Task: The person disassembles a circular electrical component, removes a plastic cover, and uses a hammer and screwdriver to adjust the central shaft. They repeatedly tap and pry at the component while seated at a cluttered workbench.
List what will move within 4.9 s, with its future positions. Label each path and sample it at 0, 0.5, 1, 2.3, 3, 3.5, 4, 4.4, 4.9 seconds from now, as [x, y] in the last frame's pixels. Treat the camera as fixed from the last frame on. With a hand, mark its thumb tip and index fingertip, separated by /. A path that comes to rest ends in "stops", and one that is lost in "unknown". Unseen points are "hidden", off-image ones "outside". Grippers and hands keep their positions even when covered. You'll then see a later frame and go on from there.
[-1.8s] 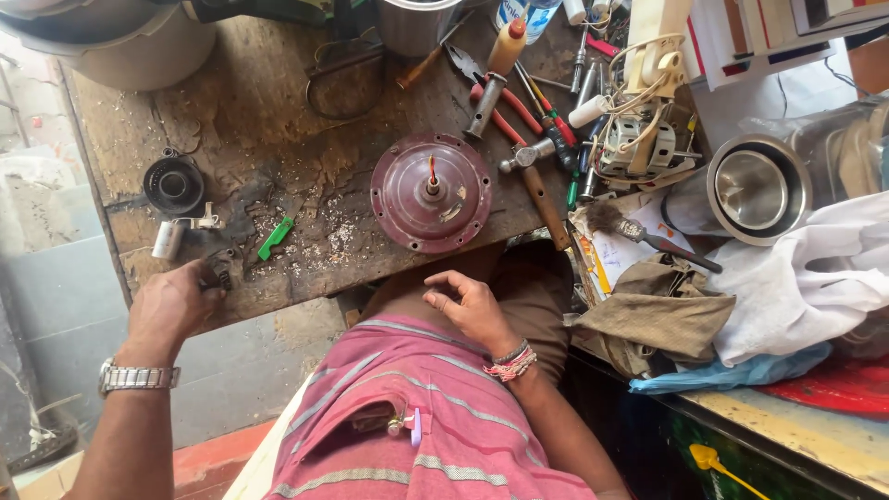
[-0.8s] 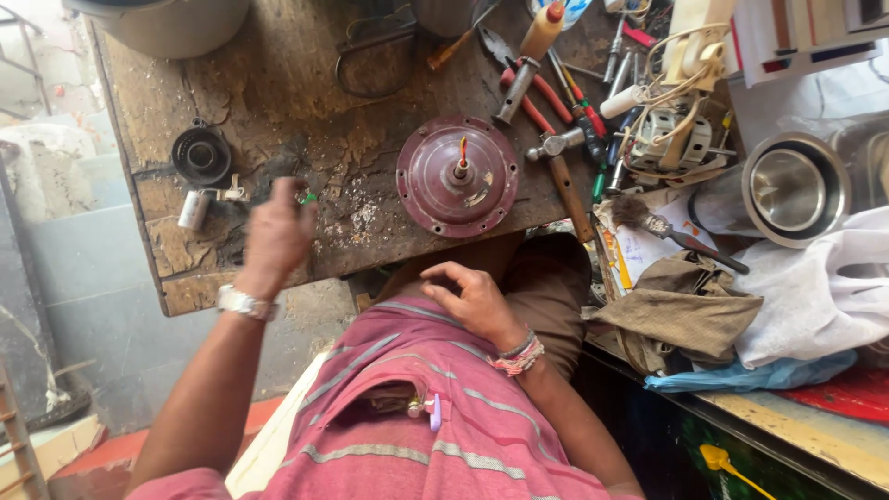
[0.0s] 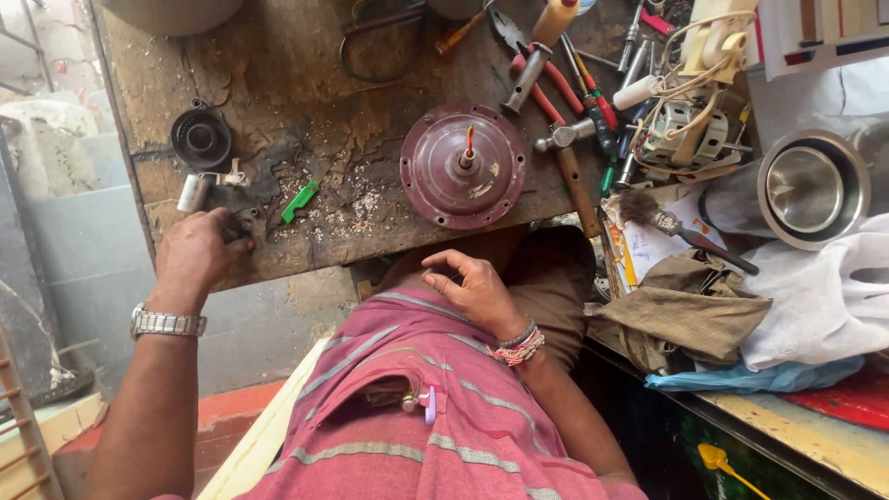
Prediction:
small metal screw: hidden hidden [465, 232] hidden [522, 159] [519, 159] [521, 161] [522, 155] hidden
left hand: [251, 245]/[235, 230] [270, 236]/[259, 225] [461, 233]/[465, 205] [241, 249]/[231, 238] [244, 242]/[227, 234] [245, 245]/[236, 235] [341, 240]/[342, 233] [456, 206]/[454, 199] [451, 202]/[452, 198]
right hand: [426, 279]/[427, 263] [430, 276]/[429, 257] [473, 242]/[472, 227] [541, 163]/[541, 147] [522, 167]/[525, 153] [522, 162]/[531, 153] [524, 166]/[533, 146] [527, 162]/[529, 149] [520, 162]/[530, 155]

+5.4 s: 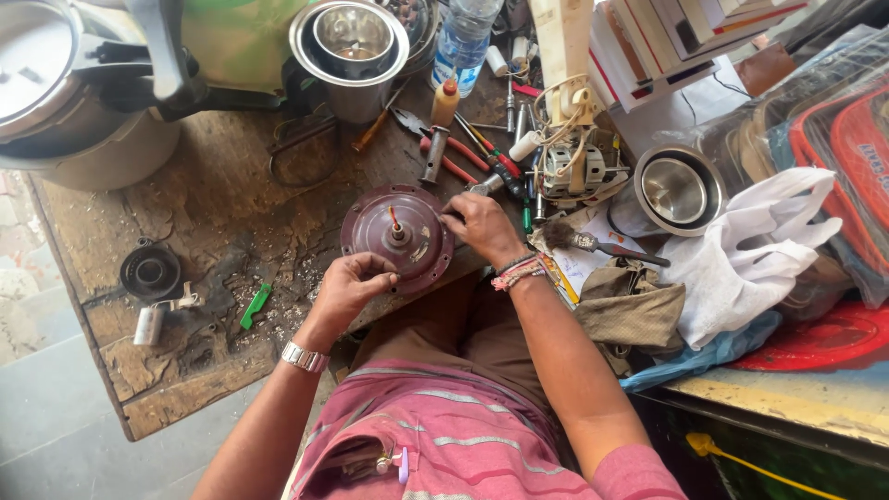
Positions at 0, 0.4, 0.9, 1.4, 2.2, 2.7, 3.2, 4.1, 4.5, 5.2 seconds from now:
small metal screw: hidden [433, 281] [420, 291] [457, 235] [449, 241] [444, 244] [442, 242] hidden hidden hidden
left hand: [393, 278]/[394, 274] [426, 285]/[427, 281] [410, 293]/[415, 291] [404, 267]/[374, 218] [413, 280]/[380, 210] [414, 283]/[379, 214] [413, 284]/[379, 217] [412, 283]/[379, 214] [409, 230]/[408, 207] [421, 237]/[389, 188]
right hand: [443, 218]/[450, 211] [435, 203]/[440, 184] [431, 300]/[420, 280] [455, 242]/[459, 230] [450, 241]/[449, 231] [443, 249]/[449, 232] [443, 247]/[450, 238] [443, 241]/[450, 232] [445, 242]/[454, 237] [446, 249]/[449, 236]

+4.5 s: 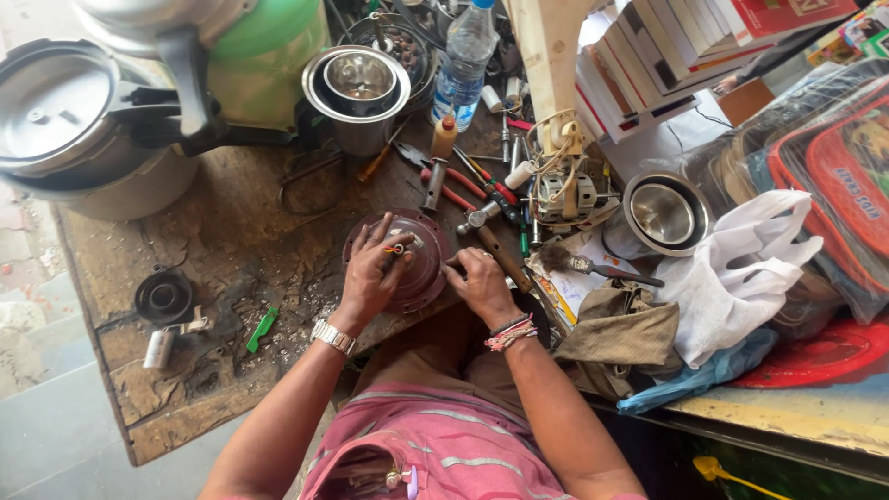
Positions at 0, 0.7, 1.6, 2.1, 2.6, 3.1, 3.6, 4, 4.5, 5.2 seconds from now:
black-handled screwdriver: [493, 194] [493, 194] [493, 194] [493, 194] [501, 195] [497, 223] [499, 217] [479, 207] stops
left hand: [410, 258]/[410, 236] [422, 264]/[391, 218] [408, 255]/[404, 234] [425, 258]/[386, 226] [425, 283]/[386, 220] [425, 283]/[386, 219] [434, 267]/[373, 229] [434, 265]/[378, 225] [436, 269]/[380, 223] [436, 278]/[384, 229]
right hand: [445, 269]/[454, 264] [447, 275]/[449, 262] [440, 278]/[453, 264] [507, 222]/[514, 205] [509, 215]/[521, 201] [503, 229]/[511, 195] [496, 222]/[531, 187] [470, 212]/[501, 173] [464, 222]/[486, 175] [467, 226]/[459, 189]

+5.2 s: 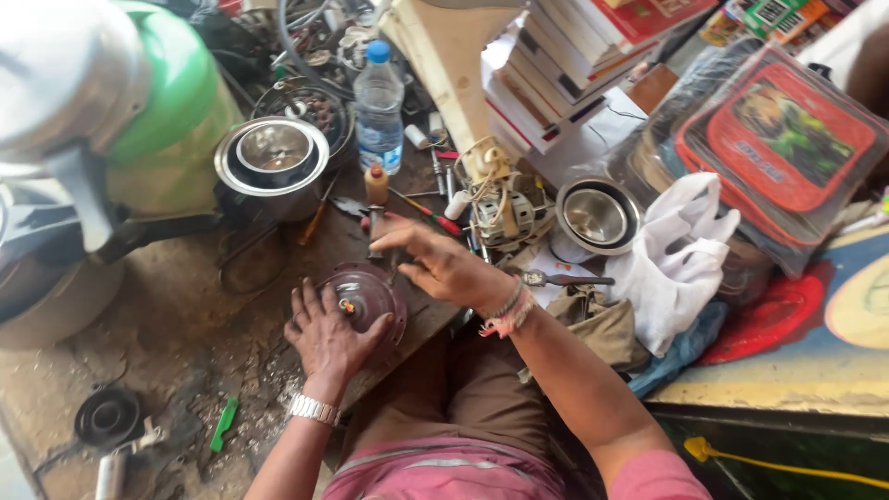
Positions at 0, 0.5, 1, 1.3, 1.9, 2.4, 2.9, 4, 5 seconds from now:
black-handled screwdriver: [394, 261] [389, 262] [386, 262] [387, 266] [391, 260] [392, 252] [413, 251] [417, 257] hidden
right hand: [398, 270]/[377, 239] [382, 279]/[360, 242] [386, 273]/[361, 238] [367, 276]/[357, 226] [384, 267]/[372, 222] [395, 260]/[367, 229] [405, 251]/[411, 211] [403, 262]/[425, 217] [376, 268]/[372, 233]

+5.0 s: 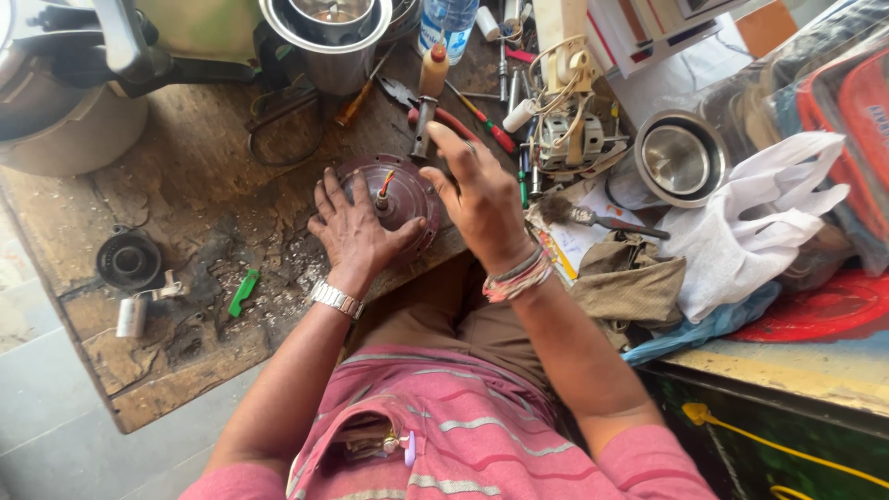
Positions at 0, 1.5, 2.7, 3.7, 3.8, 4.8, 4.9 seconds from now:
black-handled screwdriver: hidden [447, 148] [433, 116] hidden hidden hidden hidden
right hand: [429, 167]/[437, 123] [453, 158]/[427, 124] [427, 69]/[398, 71] [446, 96]/[417, 116] [443, 84]/[423, 115] [445, 62]/[442, 74] [439, 61]/[436, 75]

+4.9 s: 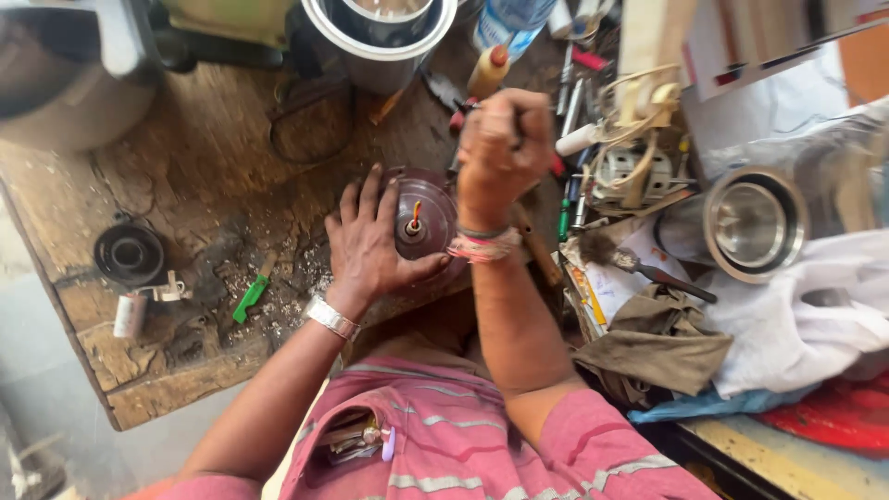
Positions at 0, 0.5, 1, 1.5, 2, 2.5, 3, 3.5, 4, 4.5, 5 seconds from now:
black-handled screwdriver: hidden [533, 223] [515, 240] [522, 226] [523, 225] [529, 222] [537, 220] [539, 213] [540, 215] [545, 215] [490, 240]
left hand: [441, 260]/[388, 182] [436, 260]/[368, 193] [433, 256]/[366, 187] [435, 256]/[370, 184] stops
right hand: [499, 100]/[493, 114] [594, 174]/[581, 189] [559, 188]/[548, 203] [560, 184]/[555, 168] [565, 180]/[556, 175] [586, 178]/[574, 176] [606, 176]/[591, 180] [612, 172]/[596, 173] [613, 170]/[599, 174] [615, 172]/[596, 169] [502, 243]/[483, 243]

